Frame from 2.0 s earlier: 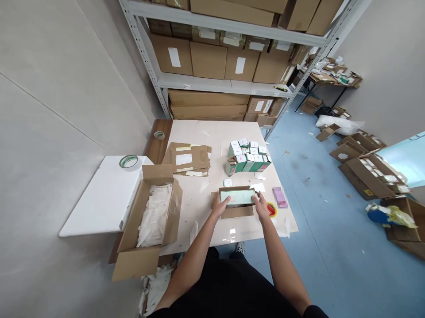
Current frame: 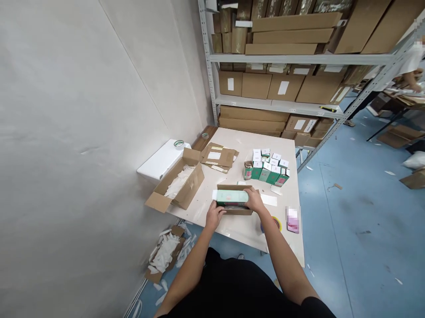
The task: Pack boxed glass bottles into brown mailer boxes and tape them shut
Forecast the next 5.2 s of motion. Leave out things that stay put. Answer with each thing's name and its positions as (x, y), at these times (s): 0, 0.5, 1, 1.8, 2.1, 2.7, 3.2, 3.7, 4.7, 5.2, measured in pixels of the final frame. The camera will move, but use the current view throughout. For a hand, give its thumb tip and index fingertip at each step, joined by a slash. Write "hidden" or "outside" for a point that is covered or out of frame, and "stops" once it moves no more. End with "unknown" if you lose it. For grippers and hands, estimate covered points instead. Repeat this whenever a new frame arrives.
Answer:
green and white product box: (232, 196) (216, 193) (201, 196) (188, 201) (187, 203) (193, 200) (219, 196) (232, 195) stops
small brown mailer box: (234, 201) (217, 193) (204, 197) (193, 204) (194, 205) (197, 203) (221, 198) (236, 198) (239, 200) (236, 198)
thin white packet: hidden hidden hidden hidden (181, 187) (177, 175) (220, 184) (236, 191) (232, 191) (232, 191)
left hand: (225, 210)/(225, 210) (210, 205)/(211, 206) (197, 208)/(199, 209) (184, 216)/(186, 216) (183, 217)/(185, 218) (187, 215)/(189, 216) (214, 207)/(215, 208) (228, 203)/(230, 204) (224, 204)/(227, 203) (221, 201)/(219, 193)
right hand: (244, 204)/(242, 191) (229, 196)/(226, 187) (212, 194)/(211, 186) (185, 190)/(178, 181) (184, 190)/(180, 189) (182, 172)/(180, 173) (227, 185)/(225, 185) (242, 194)/(240, 194) unknown

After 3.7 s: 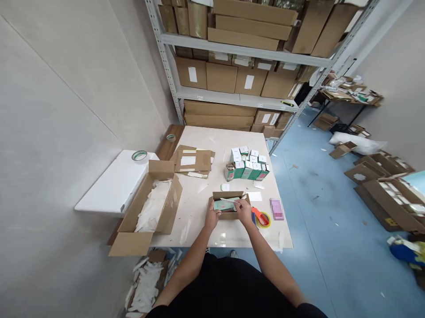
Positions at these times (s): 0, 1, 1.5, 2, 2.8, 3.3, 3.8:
small brown mailer box: (228, 206) (229, 205) (225, 205) (230, 206) (229, 206) (227, 206) (239, 206)
left hand: (220, 213)/(222, 214) (215, 216)/(218, 214) (212, 214)/(207, 204) (217, 221)/(218, 205) (218, 207)/(219, 190) (218, 213)/(221, 203) (230, 212)/(231, 204)

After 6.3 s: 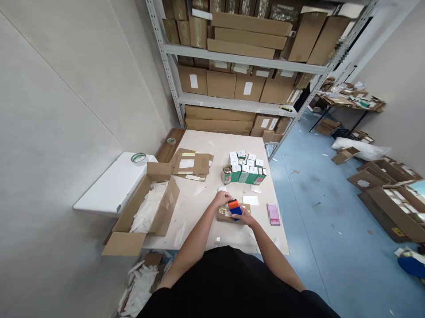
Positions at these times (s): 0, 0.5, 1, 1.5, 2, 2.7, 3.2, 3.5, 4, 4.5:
orange and blue tape dispenser: (235, 208) (238, 209) (238, 209) (236, 209) (235, 209) (242, 207) (260, 212) (264, 212) (270, 217) (251, 213)
left hand: (232, 199)/(232, 200) (227, 198)/(228, 200) (213, 202)/(215, 203) (217, 207)/(218, 209) (217, 213)/(213, 208) (225, 216)/(224, 203) (225, 215)/(224, 202) (226, 215)/(224, 202) (225, 215)/(224, 201) (213, 212)/(212, 200)
right hand: (232, 215)/(233, 210) (237, 210)/(239, 211) (237, 211)/(243, 212) (234, 212)/(241, 211) (235, 209)/(241, 210) (240, 210)/(247, 206) (260, 214)/(267, 213) (264, 214)/(271, 213) (269, 218)/(277, 218) (250, 212)/(258, 216)

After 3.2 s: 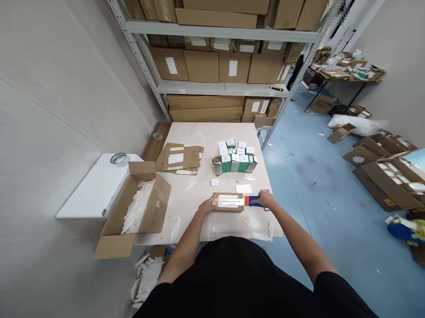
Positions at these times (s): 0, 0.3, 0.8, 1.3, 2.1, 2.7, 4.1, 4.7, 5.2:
small brown mailer box: (228, 202) (228, 202) (226, 203) (217, 202) (199, 199) (219, 198) (212, 197) (209, 202) (213, 201)
orange and blue tape dispenser: (252, 201) (255, 200) (262, 204) (243, 203) (208, 193) (230, 193) (222, 196) (205, 197) (216, 196)
left hand: (217, 207)/(216, 194) (218, 207)/(216, 194) (217, 207)/(216, 194) (204, 205)/(204, 193) (197, 189)/(193, 185) (215, 189)/(211, 186) (197, 188)/(195, 188) (199, 193)/(200, 194) unknown
right hand: (251, 203)/(258, 201) (255, 202)/(263, 200) (261, 205)/(269, 205) (241, 202)/(249, 205) (206, 194)/(216, 194) (228, 194)/(237, 194) (221, 196)/(229, 200) (205, 197)/(213, 195) (216, 198)/(225, 195)

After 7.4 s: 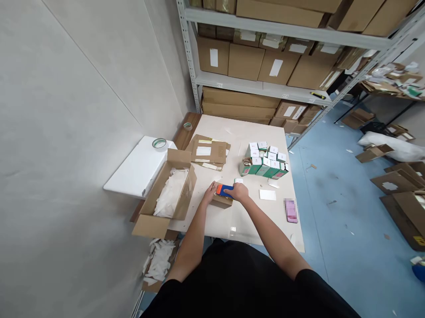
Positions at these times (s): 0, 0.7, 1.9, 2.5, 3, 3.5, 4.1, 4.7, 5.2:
small brown mailer box: (221, 196) (241, 199) (240, 198) (241, 198) (242, 198) (245, 190) (242, 194) stops
orange and blue tape dispenser: (224, 190) (254, 196) (258, 209) (273, 214) stops
left hand: (217, 184)/(215, 181) (237, 189)/(233, 186) (237, 187)/(234, 185) (237, 188)/(234, 185) (238, 188)/(235, 186) (236, 191)/(237, 191) (241, 203)/(233, 190) (249, 204)/(243, 197) (249, 206)/(241, 197)
right hand: (224, 190)/(233, 191) (257, 197)/(266, 199) (261, 208)/(264, 210) (269, 215)/(270, 213) (250, 197)/(250, 203) (257, 199)/(254, 199) (278, 193)/(279, 187) (268, 194)/(273, 193) (277, 191)/(276, 193)

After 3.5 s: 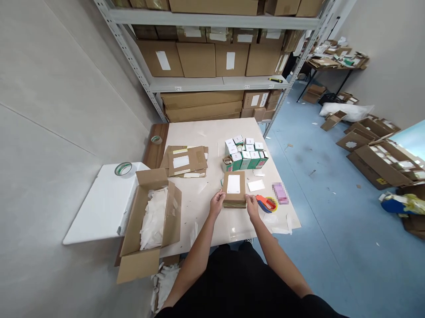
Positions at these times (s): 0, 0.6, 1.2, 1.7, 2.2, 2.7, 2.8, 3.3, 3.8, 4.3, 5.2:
white shipping label: (256, 185) (256, 185) (255, 184) (257, 180) (269, 179) (285, 178) (293, 175) (279, 173) (264, 169) (269, 167) (280, 179)
folded strip of white labels: hidden hidden hidden (256, 186) (264, 184) (275, 181) (278, 178) (290, 189) stops
left hand: (225, 194)/(226, 193) (234, 203)/(223, 193) (242, 202)/(235, 196) (242, 203)/(233, 197) (264, 174)/(263, 170) (276, 176)/(270, 177) (272, 173)/(267, 174) (268, 166)/(267, 167) (264, 174)/(259, 176) (270, 173)/(264, 174) (287, 183)/(281, 176)
right hand: (247, 195)/(245, 195) (265, 182)/(264, 176) (258, 185)/(262, 182) (264, 180)/(264, 182) (277, 179)/(282, 183) (296, 176)/(293, 180) (305, 175)/(300, 179) (288, 178)/(284, 174) (283, 175)/(277, 175) (285, 178)/(281, 179) (287, 181)/(282, 182)

